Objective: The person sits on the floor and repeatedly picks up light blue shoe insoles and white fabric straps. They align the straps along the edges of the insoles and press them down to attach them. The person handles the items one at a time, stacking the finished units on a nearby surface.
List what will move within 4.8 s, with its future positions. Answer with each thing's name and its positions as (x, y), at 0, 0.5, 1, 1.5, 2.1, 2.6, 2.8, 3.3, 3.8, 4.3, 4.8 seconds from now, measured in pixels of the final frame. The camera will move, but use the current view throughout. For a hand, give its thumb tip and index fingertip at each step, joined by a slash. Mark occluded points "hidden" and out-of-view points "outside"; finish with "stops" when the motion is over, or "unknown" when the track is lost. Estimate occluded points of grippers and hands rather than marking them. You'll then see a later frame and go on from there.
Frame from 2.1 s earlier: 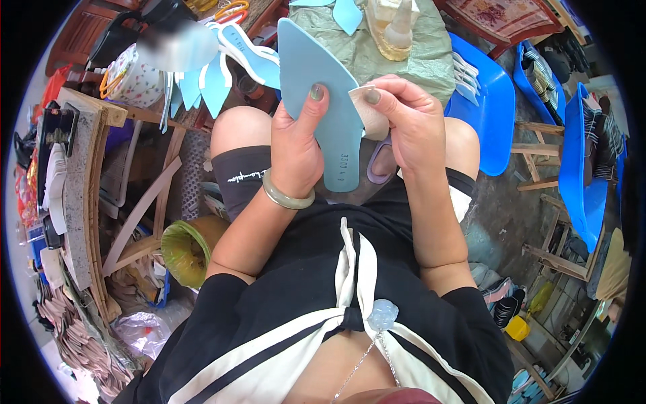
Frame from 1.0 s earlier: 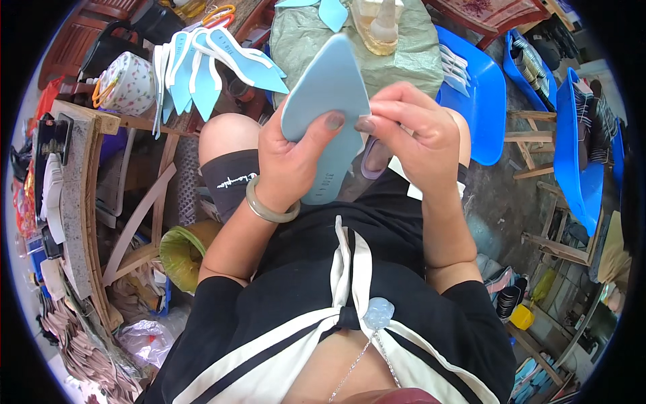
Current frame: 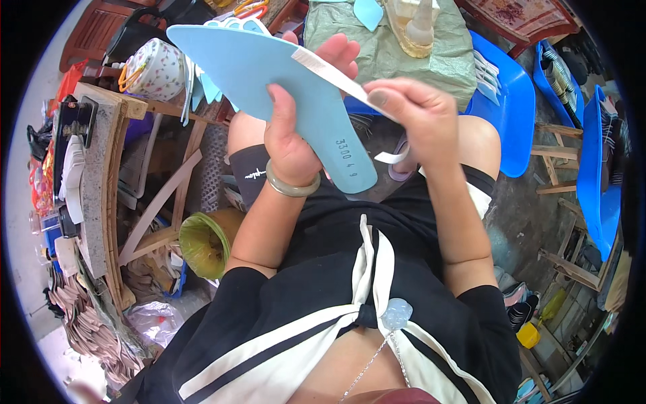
light blue insole: (291, 96) (280, 94) (278, 95) (298, 92) (331, 102) (273, 87) (268, 89) (223, 125) (325, 114) (323, 137) (358, 132)
white fabric strap: (361, 96) (345, 112) (347, 118) (345, 119) (352, 131) (341, 113) (353, 117) (325, 138) (370, 117) (408, 87) (390, 59)
left hand: (264, 82)/(287, 31) (245, 88)/(280, 36) (250, 88)/(320, 68) (272, 86)/(336, 64) (314, 70)/(378, 80) (300, 77)/(322, 74) (281, 78)/(315, 76) (213, 127)/(273, 108) (340, 175)/(334, 133) (382, 130)/(368, 113) (393, 94)/(396, 82)
right hand: (378, 90)/(369, 85) (353, 115)/(348, 106) (356, 116)/(343, 112) (351, 145)/(351, 134) (353, 80)/(357, 102) (372, 118)/(358, 101) (381, 113)/(373, 95) (353, 153)/(348, 137) (382, 127)/(384, 111) (435, 73)/(421, 49) (419, 61)/(419, 43)

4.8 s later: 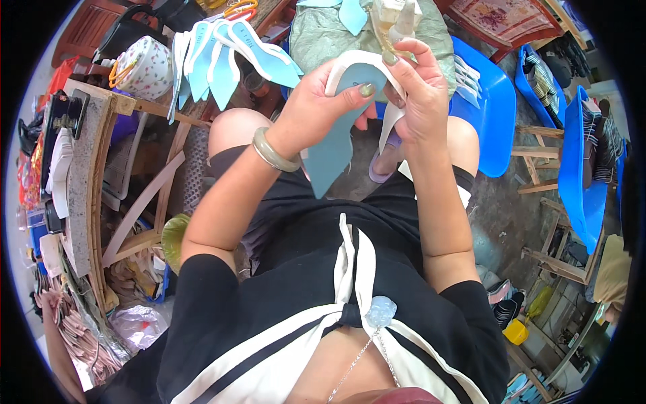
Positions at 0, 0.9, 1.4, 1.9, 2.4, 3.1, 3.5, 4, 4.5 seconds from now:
light blue insole: (338, 126) (342, 97) (346, 108) (342, 115) (347, 105) (330, 105) (333, 105) (344, 118) (336, 115)
white fabric strap: (368, 59) (352, 11) (352, 40) (340, 46) (362, 35) (333, 38) (344, 48) (359, 85) (309, 42)
left hand: (371, 90)/(374, 80) (333, 55)/(346, 54) (313, 64)/(332, 56) (331, 72)/(328, 74) (351, 97)/(354, 89) (328, 93)/(338, 87) (332, 90)/(339, 83) (348, 86)/(351, 86) (348, 89)/(352, 94)
right hand: (396, 59)/(397, 43) (375, 54)/(365, 48) (344, 106)/(346, 89) (355, 122)/(350, 113) (346, 115)/(347, 106) (378, 116)/(367, 115) (376, 114)/(368, 115) (368, 130)/(357, 138) (366, 133)/(352, 143)

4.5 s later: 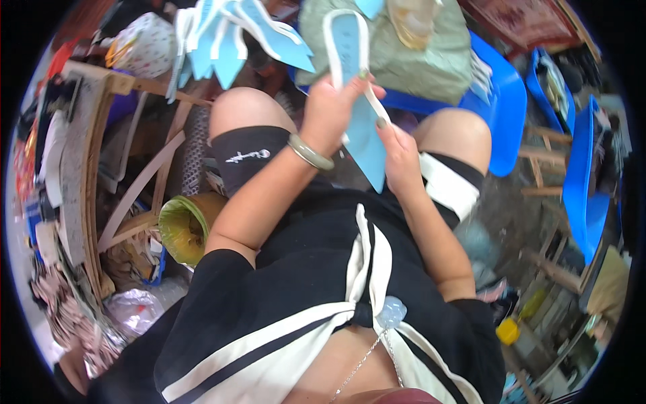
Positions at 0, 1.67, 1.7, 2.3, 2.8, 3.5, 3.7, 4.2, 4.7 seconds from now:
light blue insole: (356, 101) (210, 30) (213, 25) (218, 22) stops
white fabric strap: (345, 14) outside outside outside stops
white fabric strap: hidden hidden hidden (425, 163) (418, 162) (549, 118) (486, 44) (417, 73) (405, 64)
stack of white-edged blue insoles: (227, 40) (200, 42) (204, 38) stops
left hand: (366, 74)/(369, 79) (200, 26)/(199, 6) (202, 30)/(202, 9) (317, 367)/(450, 353) (244, 343)/(428, 339) (444, 134)/(448, 102) (478, 88)/(481, 74) (359, 114)/(368, 124) (339, 11)/(341, 3)
right hand: (381, 121)/(364, 130) (227, 23)/(233, 15) (231, 21)/(235, 12) (431, 154)/(435, 145) (429, 181)/(435, 165) (555, 108)/(550, 97) (499, 26)/(492, 10) (488, 33)/(486, 27) (392, 32)/(383, 31)

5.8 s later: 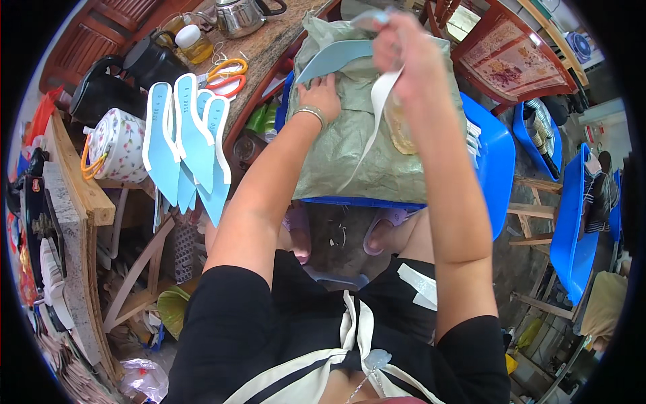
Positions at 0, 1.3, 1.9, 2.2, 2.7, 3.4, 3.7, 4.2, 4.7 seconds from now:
light blue insole: (371, 18) (438, 12) (542, 210) (541, 242) (354, 295) (362, 294) (373, 301) (391, 309) (385, 310)
white fabric strap: (378, 111) (473, 90) (471, 196) (484, 274) (459, 298) (412, 298) (416, 302) (429, 308) (438, 317)
left hand: (330, 94)/(329, 78) (356, 89)/(349, 67) (369, 130)/(371, 102) (456, 163)/(459, 118) (372, 284)/(375, 268) (360, 288)/(365, 260) (372, 301)/(376, 271) (400, 313)/(401, 280) (386, 313)/(392, 285)
right hand: (389, 14)/(378, 25) (490, 5)/(488, 15) (539, 232)/(532, 234) (526, 266)/(516, 267) (445, 250)/(437, 251) (434, 283)/(429, 263) (433, 289)/(427, 269) (445, 295)/(445, 278) (455, 304)/(455, 294)

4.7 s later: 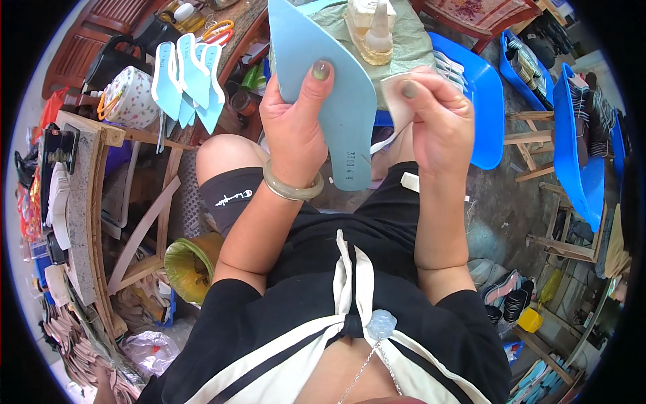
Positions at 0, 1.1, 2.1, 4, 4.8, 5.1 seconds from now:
light blue insole: (331, 91) (314, 94) (267, 96) (241, 133) (227, 146) (307, 126)
white fabric strap: (398, 109) (362, 119) (319, 103) (308, 138) (309, 155) (349, 129)
left hand: (318, 64)/(327, 61) (310, 102)/(333, 54) (225, 88)/(265, 46) (201, 117)/(248, 96) (190, 147)/(250, 103) (319, 171)/(314, 151)
right hand: (404, 84)/(400, 76) (341, 80)/(336, 80) (330, 118)/(324, 109) (345, 155)/(340, 142) (332, 173)/(332, 150) (365, 142)/(368, 129)

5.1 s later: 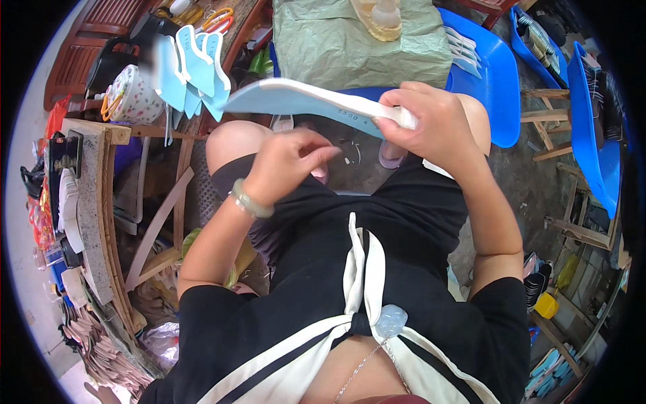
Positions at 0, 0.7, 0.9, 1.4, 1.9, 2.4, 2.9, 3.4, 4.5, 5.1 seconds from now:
light blue insole: (318, 104) (323, 127) (339, 127) (345, 109) (328, 102) (331, 116) (322, 113) (317, 105) (331, 113) (309, 104)
white fabric strap: (363, 105) (382, 66) (366, 57) (348, 46) (300, 38) (296, 55) (285, 47) (277, 21) (332, 46) (270, 34)
left hand: (333, 151)/(328, 131) (367, 109)/(366, 93) (369, 93)/(371, 80) (354, 76)/(357, 62) (305, 57)/(328, 49) (337, 84)/(340, 79) (326, 80)/(329, 81) (329, 96)/(342, 88) (332, 94)/(340, 93) (307, 89)/(306, 90)
right hand: (381, 118)/(383, 105) (410, 52)/(404, 32) (396, 53)/(394, 34) (373, 33)/(365, 18) (357, 86)/(353, 71) (339, 113)/(335, 96) (349, 126)/(345, 116) (373, 107)/(363, 108) (345, 117)/(338, 130) (334, 112)/(322, 124)

